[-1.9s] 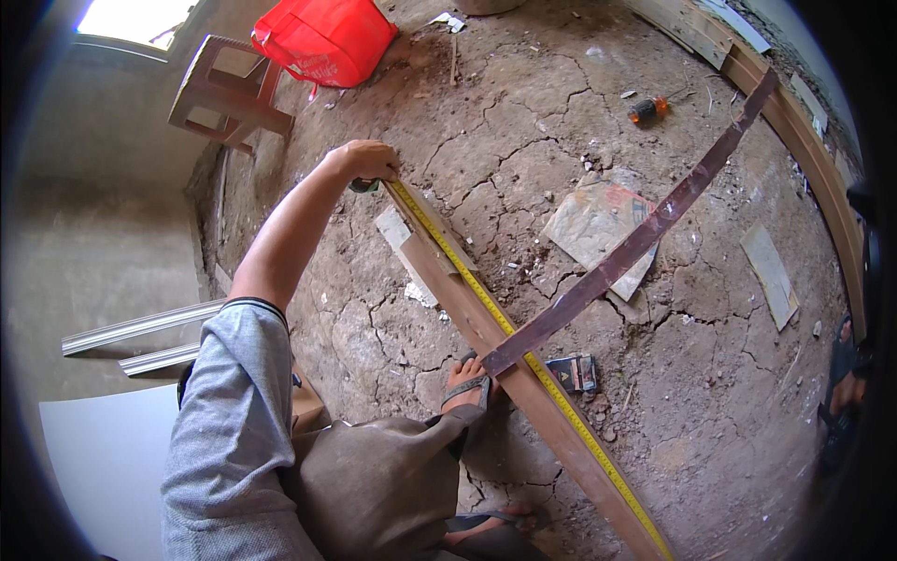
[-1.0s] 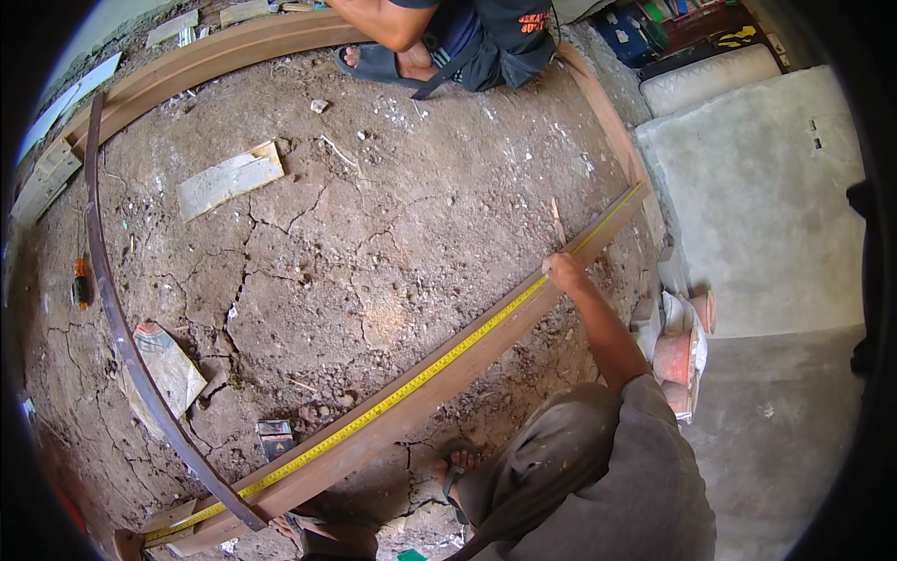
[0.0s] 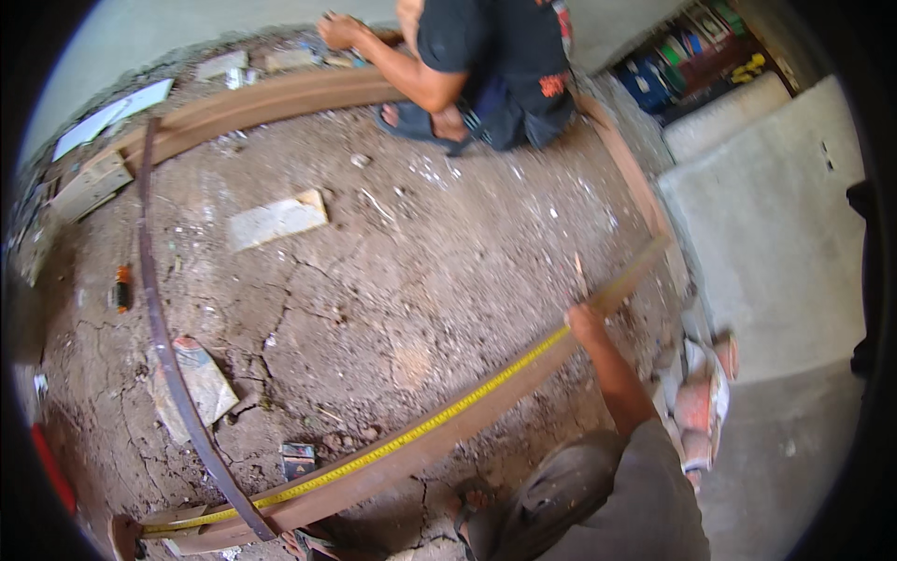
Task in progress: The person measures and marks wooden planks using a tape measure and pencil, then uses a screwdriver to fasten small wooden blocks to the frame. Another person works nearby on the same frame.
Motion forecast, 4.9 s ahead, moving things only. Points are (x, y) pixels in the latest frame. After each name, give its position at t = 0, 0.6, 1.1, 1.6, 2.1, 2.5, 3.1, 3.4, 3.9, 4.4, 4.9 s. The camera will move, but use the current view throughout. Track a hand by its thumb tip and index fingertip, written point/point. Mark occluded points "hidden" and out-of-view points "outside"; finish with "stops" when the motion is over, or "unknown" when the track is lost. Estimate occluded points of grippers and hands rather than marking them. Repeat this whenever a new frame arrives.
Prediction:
green tape measure with yellow blade: (143, 532) (142, 536) (140, 541) (139, 542) (141, 541) (144, 530) (147, 529) (145, 531) (144, 529) (149, 524) (159, 512)
left hand: (138, 527)/(134, 526) (150, 529)/(143, 524) (149, 528)/(142, 524) (149, 529)/(141, 525) (141, 523)/(138, 523) (139, 523)/(140, 526) (134, 523)/(139, 530) (134, 520)/(139, 526) (145, 525)/(142, 527) (148, 521)/(144, 521) (151, 508)/(151, 513)
right hand: (570, 315)/(571, 316) (573, 314)/(574, 312) (573, 315)/(570, 313) (572, 319)/(569, 318) (572, 317)/(573, 316) (569, 319)/(572, 319) (573, 318)/(572, 319) (572, 319)/(571, 318) (587, 309)/(588, 303) (536, 269)/(530, 265) (194, 321)/(181, 311)

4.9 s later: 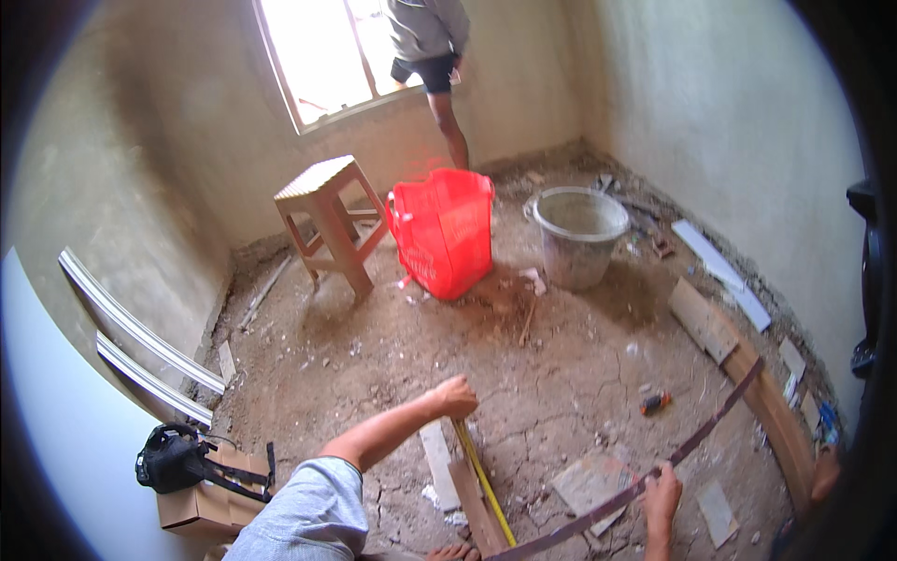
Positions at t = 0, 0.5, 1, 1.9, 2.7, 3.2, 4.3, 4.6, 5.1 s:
left hand: (462, 412)/(456, 410) (452, 412)/(449, 408) (452, 408)/(448, 405) (447, 412)/(443, 411) (447, 412)/(442, 411) (448, 410)/(442, 411) (441, 414)/(442, 412) (442, 414)/(441, 411) (435, 413)/(433, 413)
right hand: (650, 484)/(656, 470) (690, 473)/(691, 465) (622, 448)/(622, 440) (471, 442)/(468, 443) (465, 440)/(464, 440) stops

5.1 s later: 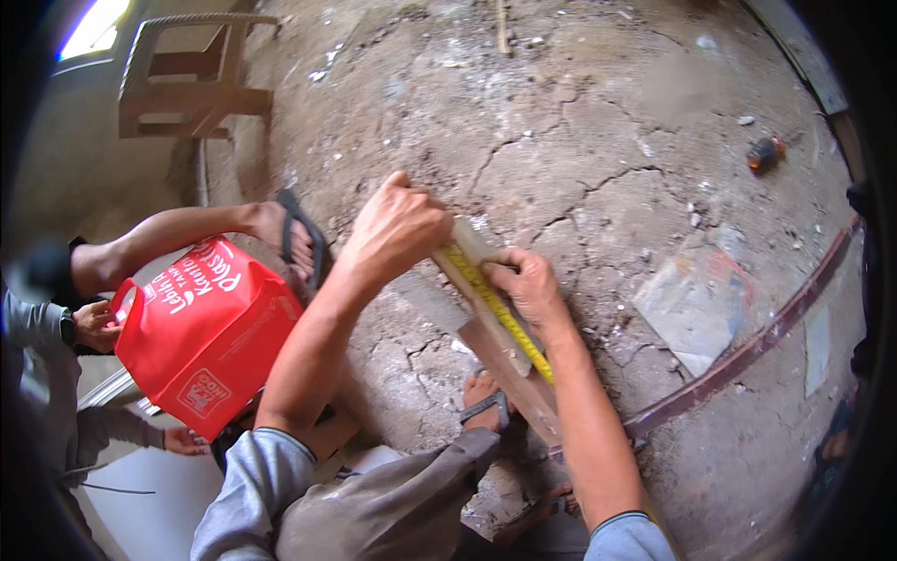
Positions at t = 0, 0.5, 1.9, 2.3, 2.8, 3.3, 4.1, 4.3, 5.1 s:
green tape measure with yellow blade: (447, 247) (422, 254) (460, 250) (458, 249) stops
left hand: (427, 237)/(423, 238) (415, 238)/(409, 236) (461, 242)/(447, 237) (461, 241)/(448, 236) (462, 241)/(447, 238) (457, 244)/(446, 236) (456, 241)/(443, 232) stops
right hand: (485, 273)/(481, 264) (464, 278)/(463, 269) (499, 276)/(496, 270) (501, 267)/(500, 265) (495, 270)/(494, 266) (491, 270)/(491, 267) (489, 270)/(486, 265) (491, 267)/(490, 264) (487, 278)/(489, 269)

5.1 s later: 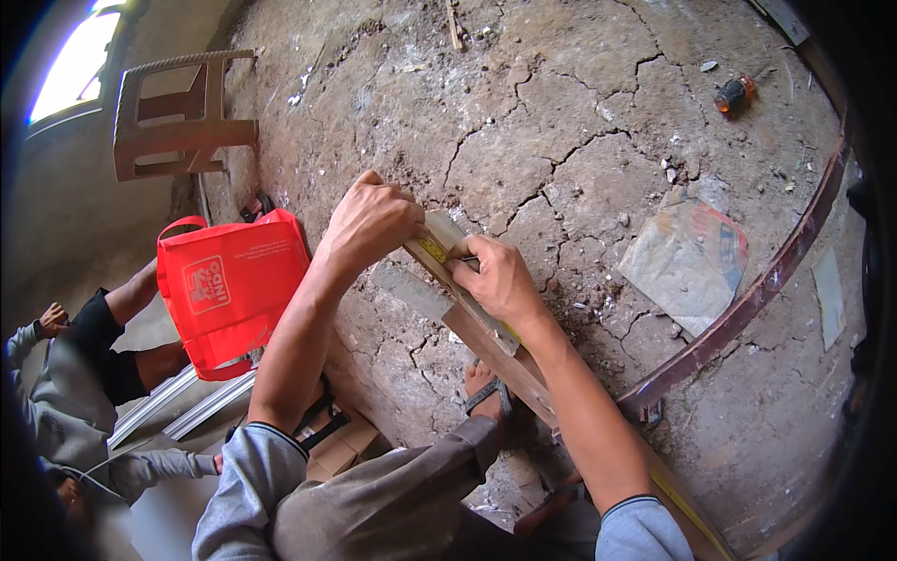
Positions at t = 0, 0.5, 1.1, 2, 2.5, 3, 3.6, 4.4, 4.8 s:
green tape measure with yellow blade: (422, 237) (419, 238) (419, 240) (421, 240) (416, 242) (415, 243) (412, 244) (486, 218) (462, 248)
left hand: (419, 231)/(407, 225) (420, 233)/(407, 227) (420, 237)/(410, 230) (421, 230)/(408, 225) (413, 229)/(412, 233) (408, 230)/(410, 235) (408, 233)/(410, 236) (500, 213)/(492, 193) (532, 263)/(522, 230)
right hand: (454, 262)/(457, 254) (462, 257)/(464, 251) (458, 272)/(461, 266) (467, 262)/(469, 259) (458, 262)/(459, 261) (454, 266)/(457, 261) (459, 268)/(456, 261) (540, 251)/(544, 251) (552, 297)/(563, 293)

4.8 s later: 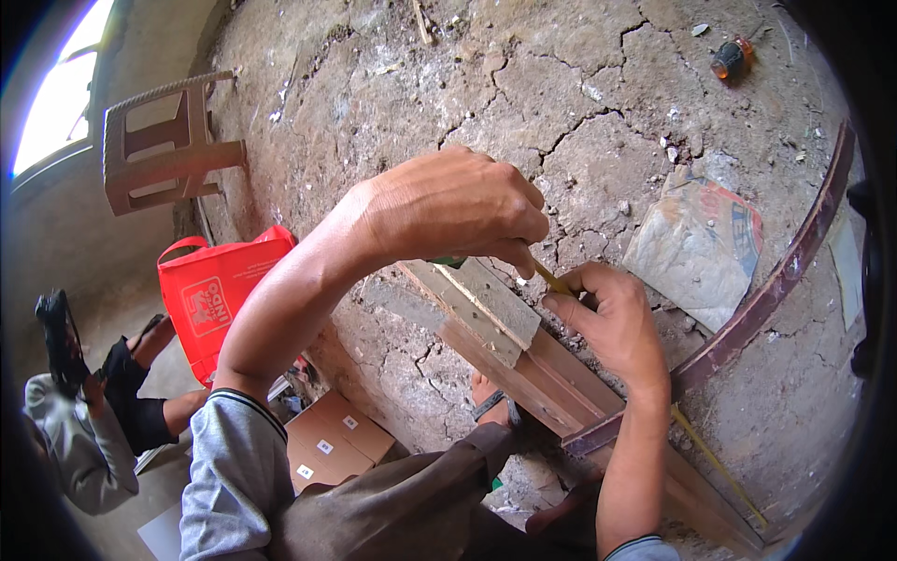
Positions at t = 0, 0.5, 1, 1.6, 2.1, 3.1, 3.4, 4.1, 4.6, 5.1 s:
green tape measure with yellow blade: (448, 258) (430, 259) (478, 260) (550, 172) stops
short pale wooden board: (408, 304) (408, 304) (408, 304) (421, 320) (277, 227) outside stops
left hand: (522, 270)/(509, 235) (510, 276)/(495, 240) (553, 283)/(540, 224) (401, 287)/(397, 282) (188, 235)/(198, 216) (217, 418)/(228, 418) (112, 321)/(144, 318) outside/(182, 26) unknown
right hand: (550, 303)/(563, 296) (567, 326)/(577, 301) (553, 257)/(555, 224) (624, 151)/(650, 116) (604, 154)/(633, 122) unknown

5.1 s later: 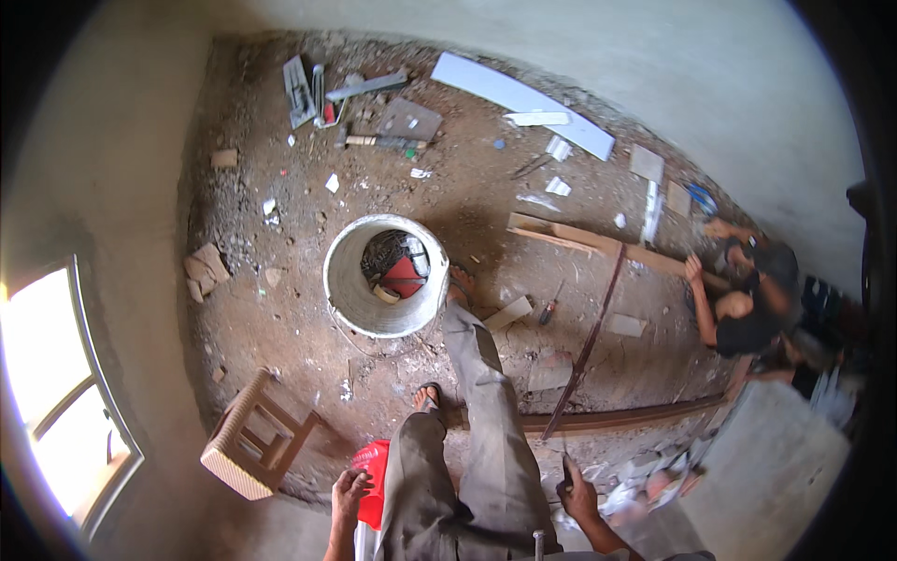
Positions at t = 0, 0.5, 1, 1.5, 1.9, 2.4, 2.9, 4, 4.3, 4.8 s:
hand saw: (566, 460) (564, 517) (561, 551) (565, 553) (515, 544) (458, 547) (440, 535) (449, 551) outside (505, 555)
red tote bag: (371, 477) (371, 477) (371, 477) (371, 477) (371, 477) (385, 483) (383, 487) (321, 513) stops
left hand: (363, 474)/(366, 473) (410, 530)/(398, 525) outside (408, 517)/(398, 520) (400, 523)/(407, 527) (407, 497)/(414, 497) (397, 500)/(404, 501) (350, 533)/(355, 531) (388, 544)/(385, 542) outside
right hand: (560, 489)/(569, 466) (548, 551)/(545, 555) outside (577, 550)/(571, 555) (530, 538)/(531, 534) (496, 531)/(494, 528) (484, 527)/(485, 525) (489, 546)/(493, 543) (475, 557)/(485, 558) outside

